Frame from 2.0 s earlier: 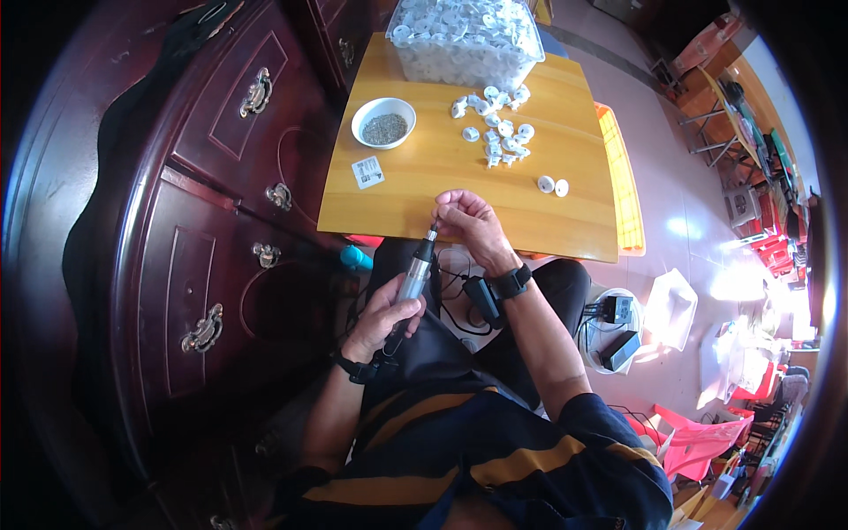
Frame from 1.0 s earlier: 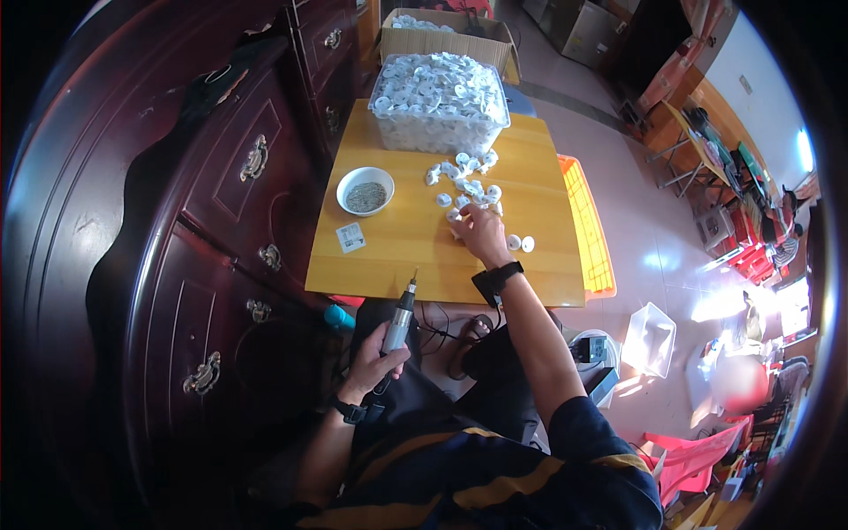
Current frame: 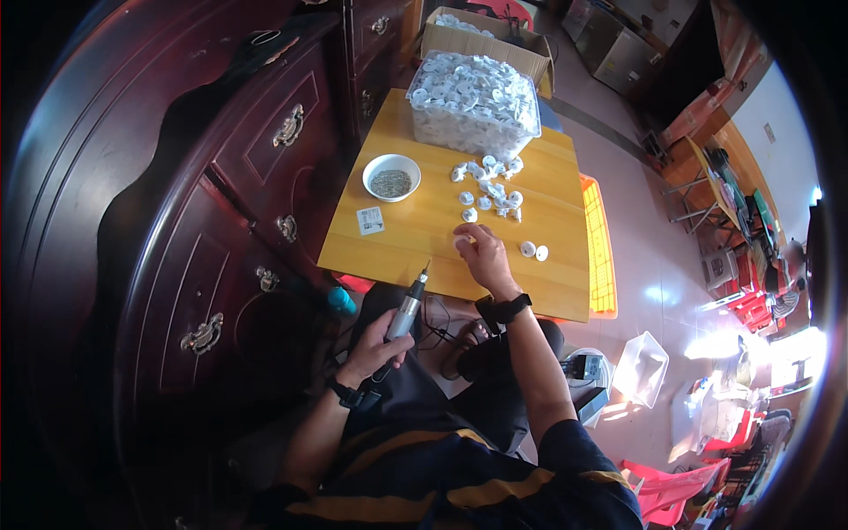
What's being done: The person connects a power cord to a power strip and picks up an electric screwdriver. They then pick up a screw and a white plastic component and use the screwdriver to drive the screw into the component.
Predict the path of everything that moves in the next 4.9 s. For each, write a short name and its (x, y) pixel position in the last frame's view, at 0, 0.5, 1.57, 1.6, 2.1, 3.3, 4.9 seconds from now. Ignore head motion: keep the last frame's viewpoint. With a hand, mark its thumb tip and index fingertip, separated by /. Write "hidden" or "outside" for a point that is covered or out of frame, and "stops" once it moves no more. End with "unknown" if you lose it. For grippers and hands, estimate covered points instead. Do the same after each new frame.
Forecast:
white plastic component: (462, 240) (460, 238) (447, 250) (448, 250) (447, 250) (470, 240) (470, 241)
left hand: (412, 338)/(413, 318) (412, 334)/(414, 315) (422, 323)/(422, 309) (422, 323)/(422, 309) unknown
right hand: (459, 244)/(457, 235) (458, 238)/(457, 229) (441, 254)/(441, 242) (441, 254)/(441, 242) (441, 255)/(441, 242) (445, 248)/(433, 255) (470, 242)/(480, 230)

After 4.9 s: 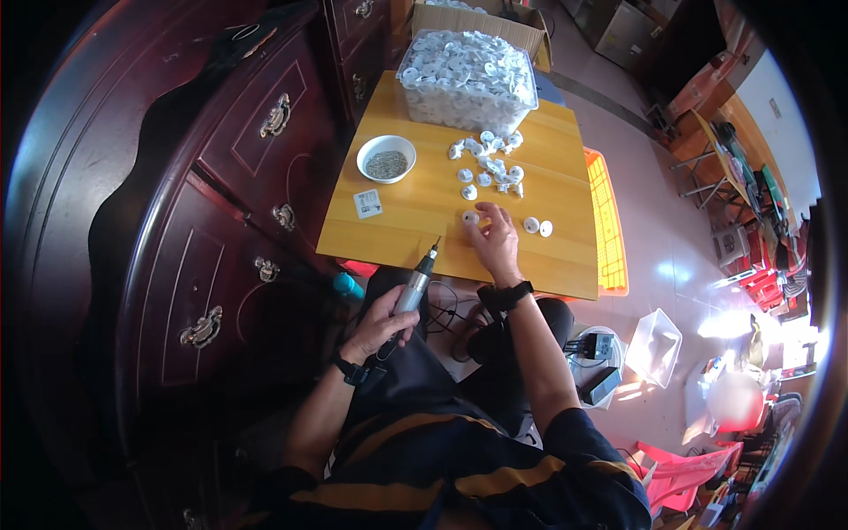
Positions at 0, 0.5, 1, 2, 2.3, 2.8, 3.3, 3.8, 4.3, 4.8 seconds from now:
white plastic component: (470, 219) (455, 228) (450, 234) (448, 237) (448, 237) (448, 239) (447, 240) (497, 241) (542, 242) (542, 242)
left hand: (418, 314)/(421, 296) (418, 316)/(420, 299) (422, 315)/(425, 298) (421, 315)/(423, 299) (419, 312)/(422, 299) (418, 311)/(422, 301) (414, 308)/(421, 297) (400, 304)/(418, 301) (415, 317)/(425, 302) (409, 316)/(420, 303)
right hand: (471, 220)/(480, 207) (454, 230)/(451, 222) (450, 240)/(446, 225) (446, 243)/(443, 229) (445, 243)/(442, 229) (445, 243)/(441, 232) (443, 244)/(441, 233) (514, 225)/(514, 222) (398, 162)/(402, 160) (381, 172)/(384, 165)

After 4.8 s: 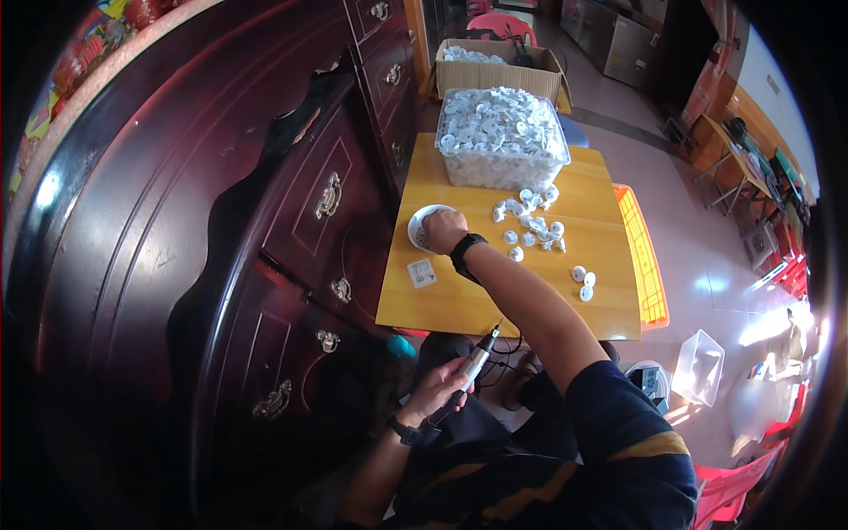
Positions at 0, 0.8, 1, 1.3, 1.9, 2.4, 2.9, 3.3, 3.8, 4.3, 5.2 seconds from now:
electric screwdriver: (472, 367) (466, 365) (463, 363) (465, 363) (465, 365) (464, 366) (463, 366) (460, 361) (454, 358) (455, 360) (448, 361)
left hand: (468, 377)/(477, 363) (462, 372)/(473, 365) (458, 370)/(470, 361) (460, 371)/(471, 356) (463, 373)/(473, 356) (461, 374)/(471, 360) (457, 374)/(469, 361) (454, 370)/(466, 352) (446, 364)/(459, 355) (448, 369)/(462, 356) (439, 370)/(456, 360)
right hand: (429, 238)/(431, 231) (463, 230)/(469, 232) (506, 259)/(506, 262) (499, 294)/(495, 294) (494, 306)/(489, 303) (493, 308)/(488, 303) (491, 312)/(482, 298) (498, 298)/(490, 287) (501, 278)/(501, 279) (463, 236)/(464, 231) (434, 232)/(433, 229)

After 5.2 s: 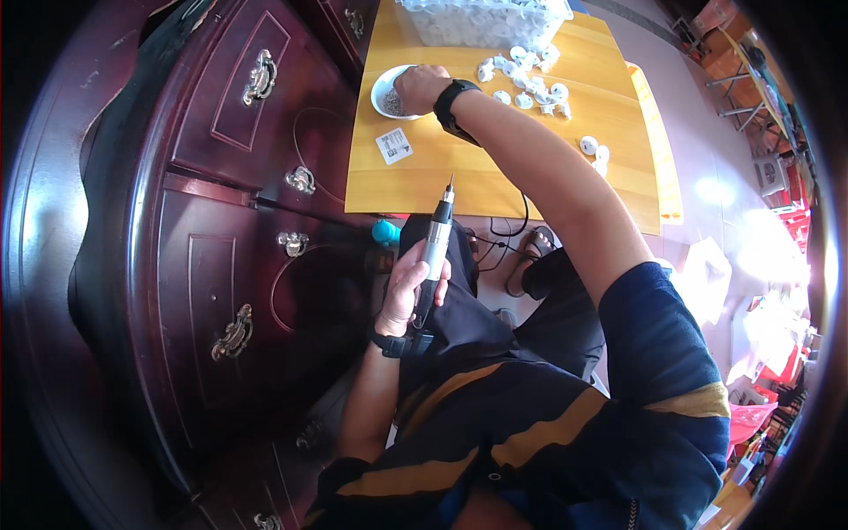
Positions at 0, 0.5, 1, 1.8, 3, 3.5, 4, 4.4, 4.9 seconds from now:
electric screwdriver: (435, 250) (437, 248) (443, 247) (458, 248) (450, 247) (452, 247) (459, 227) (469, 222) (470, 222)
white plastic component: (510, 118) (510, 118) (510, 118) (510, 118) (509, 116) (516, 116) (504, 143) (500, 149) (500, 152)
small metal screw: hidden hidden (477, 142) (482, 181) (472, 173) (475, 174) (481, 152) hidden hidden
left hand: (423, 263)/(445, 248) (427, 262)/(447, 240) (436, 259)/(451, 233) (456, 266)/(465, 241) (448, 262)/(458, 239) (451, 261)/(462, 241) (462, 249)/(465, 220) (477, 242)/(476, 217) (478, 241)/(476, 213)
right hand: (408, 99)/(407, 96) (454, 91)/(461, 93) (481, 140)/(477, 144) (487, 180)/(479, 172) (507, 119)/(510, 107) (510, 120)/(514, 109) (501, 143)/(498, 139) (495, 154)/(491, 143) (492, 154)/(493, 148)

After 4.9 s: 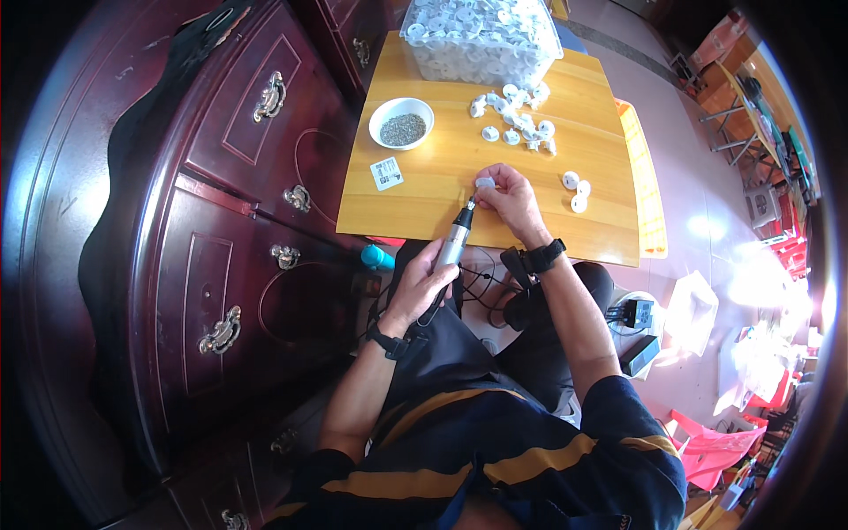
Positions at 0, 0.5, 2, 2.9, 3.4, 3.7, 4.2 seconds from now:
electric screwdriver: (452, 249) (452, 249) (453, 257) (438, 261) (435, 263) stops
left hand: (458, 267)/(459, 241) (459, 266)/(460, 244) (442, 263)/(460, 250) (429, 269)/(448, 253) (424, 272)/(444, 253) stops
right hand: (478, 186)/(479, 181) (479, 189)/(478, 182) (475, 197)/(481, 183) (580, 188)/(576, 183) (539, 91)/(549, 77) (527, 98)/(537, 93) (524, 129)/(533, 113)

